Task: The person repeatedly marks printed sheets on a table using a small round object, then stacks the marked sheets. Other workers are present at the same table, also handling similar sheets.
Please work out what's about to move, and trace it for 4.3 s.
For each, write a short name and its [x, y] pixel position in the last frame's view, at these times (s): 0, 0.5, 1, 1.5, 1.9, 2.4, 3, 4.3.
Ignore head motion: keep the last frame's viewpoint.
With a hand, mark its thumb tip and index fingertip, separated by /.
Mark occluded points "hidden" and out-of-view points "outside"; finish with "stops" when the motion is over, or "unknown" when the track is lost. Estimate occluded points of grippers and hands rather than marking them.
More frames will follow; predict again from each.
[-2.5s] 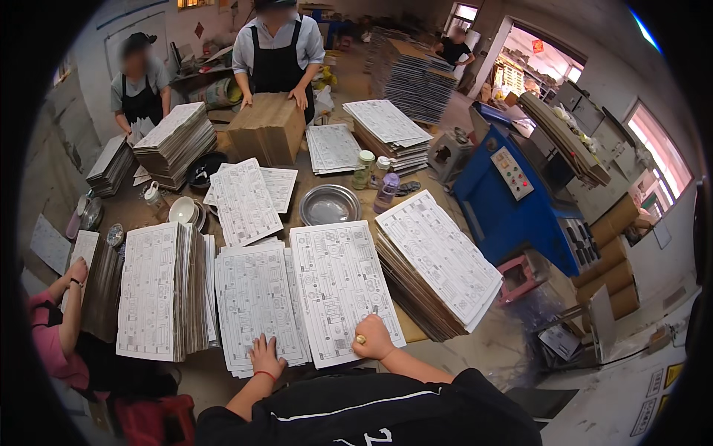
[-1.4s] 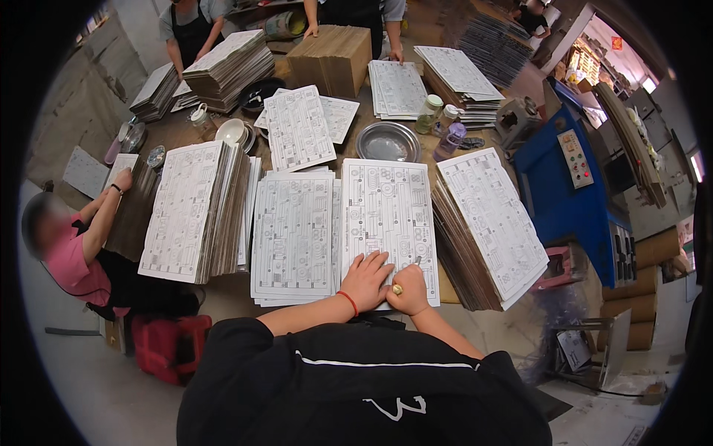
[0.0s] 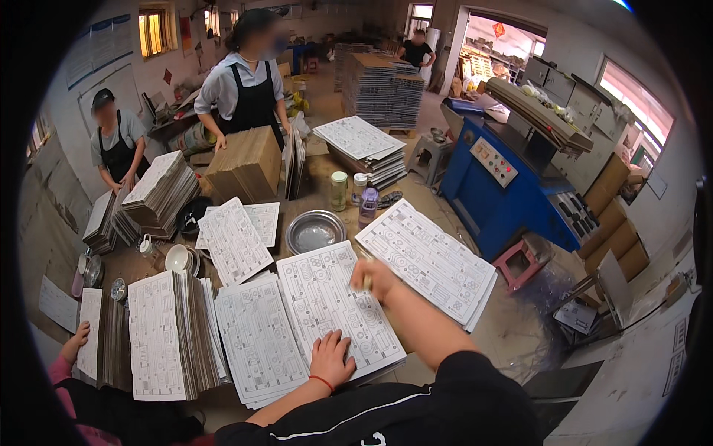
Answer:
small cream-handled hand tool with metal tip: [367, 283] [348, 315] [342, 325] [341, 330] [339, 338] [341, 338] [347, 337] [349, 350]
left hand: [351, 359]/[348, 340] [350, 359]/[346, 339] [350, 360]/[345, 339] [350, 358]/[344, 340] [349, 359]/[343, 339] [349, 359]/[343, 339] [354, 358]/[346, 337] [109, 316]/[86, 317]
right hand: [358, 270]/[359, 280] [339, 321]/[342, 329] [335, 332]/[338, 337] [333, 336]/[340, 341] [332, 344]/[332, 344] [334, 345]/[331, 343] [340, 343]/[338, 344] [345, 358]/[351, 354]

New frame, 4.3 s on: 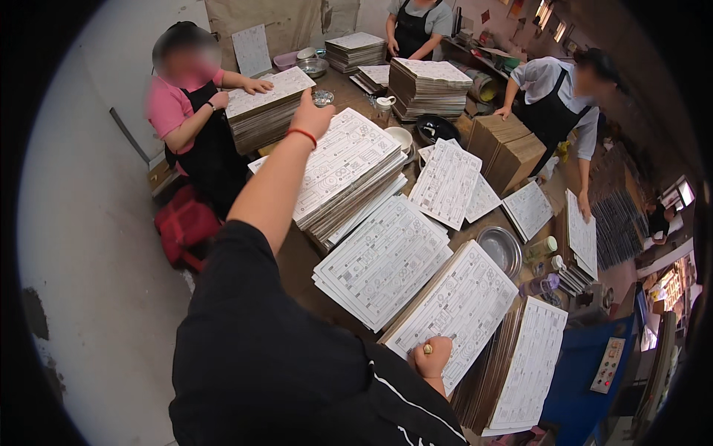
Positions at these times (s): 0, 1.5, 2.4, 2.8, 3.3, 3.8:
small cream-handled hand tool with metal tip: [429, 348] [455, 364] [453, 361] [488, 312] [466, 340] [497, 359]
left hand: [325, 107]/[301, 83] [384, 274]/[387, 256] [409, 376]/[437, 349] [411, 377]/[442, 351] [412, 376]/[442, 350] [407, 370]/[434, 354]
right hand: [419, 348]/[426, 351] [448, 359]/[453, 361] [443, 359]/[442, 362] [496, 308]/[491, 313] [458, 336]/[454, 342] [510, 357]/[503, 358]

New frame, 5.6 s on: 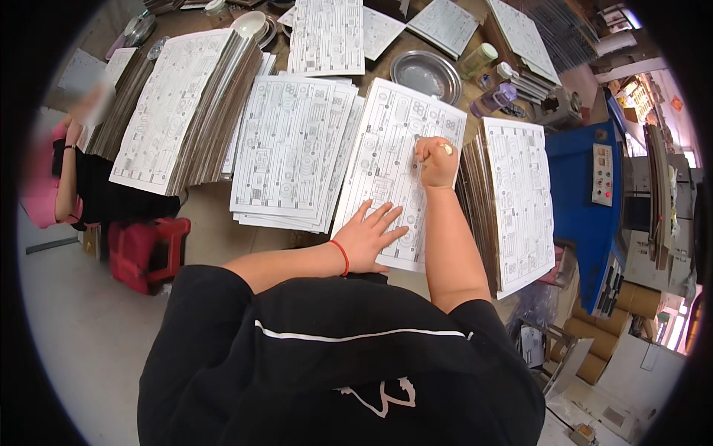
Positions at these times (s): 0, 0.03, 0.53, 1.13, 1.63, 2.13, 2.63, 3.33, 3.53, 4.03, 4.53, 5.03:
small cream-handled hand tool with metal tip: [441, 149] [438, 150] [425, 181] [478, 232] [418, 238] [453, 212] [442, 146] [436, 191] [517, 230] [411, 196] [160, 135] hidden
white printed cardboard sheet: [401, 169] [401, 169] [401, 169] [320, 81] [284, 147] stops
right hand: [431, 146]/[428, 156] [427, 147]/[424, 157] [412, 184]/[410, 193] [462, 221]/[460, 231] [405, 237]/[407, 240] [443, 209]/[442, 221] [439, 141]/[435, 150] [423, 191]/[419, 198] [503, 213]/[499, 220] [400, 198]/[399, 205] [157, 165]/[163, 165] [61, 88]/[66, 89]

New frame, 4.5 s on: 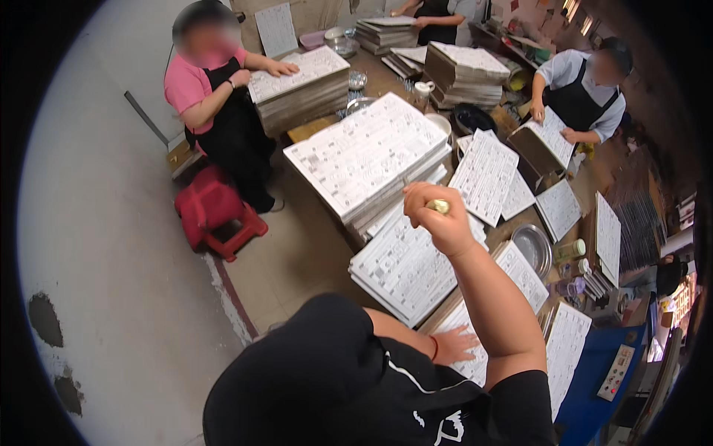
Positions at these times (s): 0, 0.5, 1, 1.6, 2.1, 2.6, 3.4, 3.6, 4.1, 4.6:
small cream-handled hand tool with metal tip: [436, 205] [427, 79] [488, 42] [504, 54] [510, 92] [569, 207] [497, 383] [474, 382] [481, 377] [516, 314]
white printed cardboard sheet: [496, 312] [496, 312] [496, 312] [496, 312] [496, 312] [496, 312] [463, 217] [413, 246] stops
left hand: [455, 364]/[472, 358] [457, 360]/[471, 354] [459, 361]/[472, 356] [462, 361]/[473, 357] [459, 364]/[472, 358] [442, 373]/[470, 355] [420, 279]/[447, 272] [379, 293]/[398, 290] [457, 343]/[473, 333] [443, 372]/[473, 353]
right hand: [417, 219]/[420, 223] [405, 85]/[398, 87] [503, 23]/[494, 34] [518, 36]/[511, 47] [522, 70]/[517, 81] [580, 188]/[575, 195] [490, 380]/[487, 381] [467, 380]/[467, 381] [473, 373]/[472, 380] [526, 309]/[518, 316]

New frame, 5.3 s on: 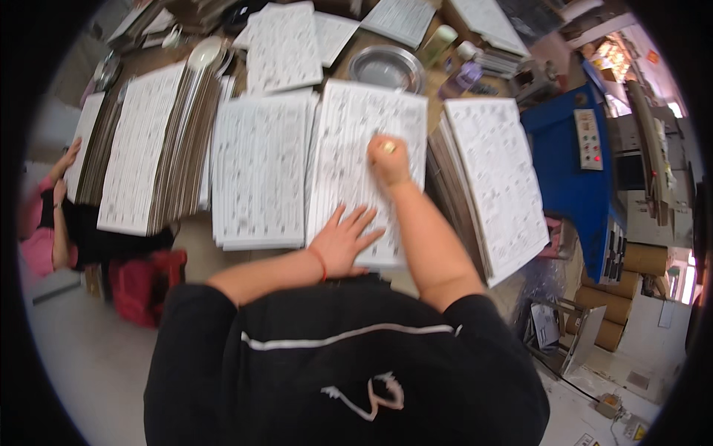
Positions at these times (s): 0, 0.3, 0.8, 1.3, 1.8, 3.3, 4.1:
small cream-handled hand tool with metal tip: [388, 147] [391, 195] [448, 219] [426, 205] [399, 145] [403, 178] [398, 186]
white printed cardboard sheet: [368, 169] [368, 169] [363, 182] [256, 176] [258, 176] hidden hidden
left hand: [366, 270]/[382, 229] [368, 267]/[384, 229] [343, 258]/[365, 235] [283, 242]/[290, 216] [367, 271]/[380, 226] [327, 239]/[332, 203] [364, 267]/[375, 227]
right hand: [372, 150]/[372, 159] [378, 197]/[380, 207] [459, 208]/[449, 217] [420, 197]/[414, 208] [390, 142]/[386, 153] [408, 164]/[404, 175] [390, 188]/[388, 199]

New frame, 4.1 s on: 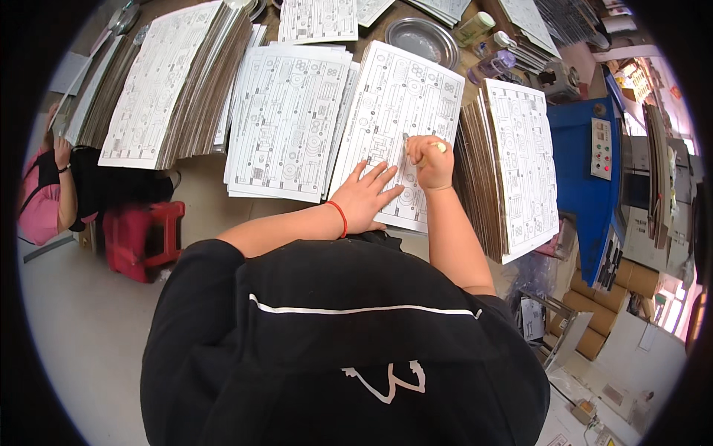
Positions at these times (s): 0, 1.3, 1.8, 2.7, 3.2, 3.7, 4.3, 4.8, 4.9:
small cream-handled hand tool with metal tip: [432, 147] [436, 114] [452, 153] [480, 190] [446, 150] [437, 114] [471, 157] [448, 190] [447, 187]
white printed cardboard sheet: hidden [398, 131] [398, 131] [363, 74] [282, 126] [282, 126] [282, 126] hidden hidden
white printed cardboard sheet: hidden hidden hidden [397, 134] [397, 134] [397, 134] [397, 134] [276, 126] [274, 130]
left hand: [384, 225]/[401, 185] [385, 228]/[401, 183] [386, 220]/[401, 191] [282, 160]/[299, 130] [326, 189]/[335, 164] [378, 232]/[400, 192] [371, 218]/[391, 192] [261, 199]/[275, 183] [268, 196]/[278, 179]
right hand: [424, 148]/[421, 158] [423, 117]/[419, 126] [449, 149]/[445, 159] [496, 185]/[485, 194] [449, 138]/[446, 152] [425, 114]/[421, 123] [467, 151]/[458, 164] [456, 178]/[448, 190] [454, 173]/[449, 186]

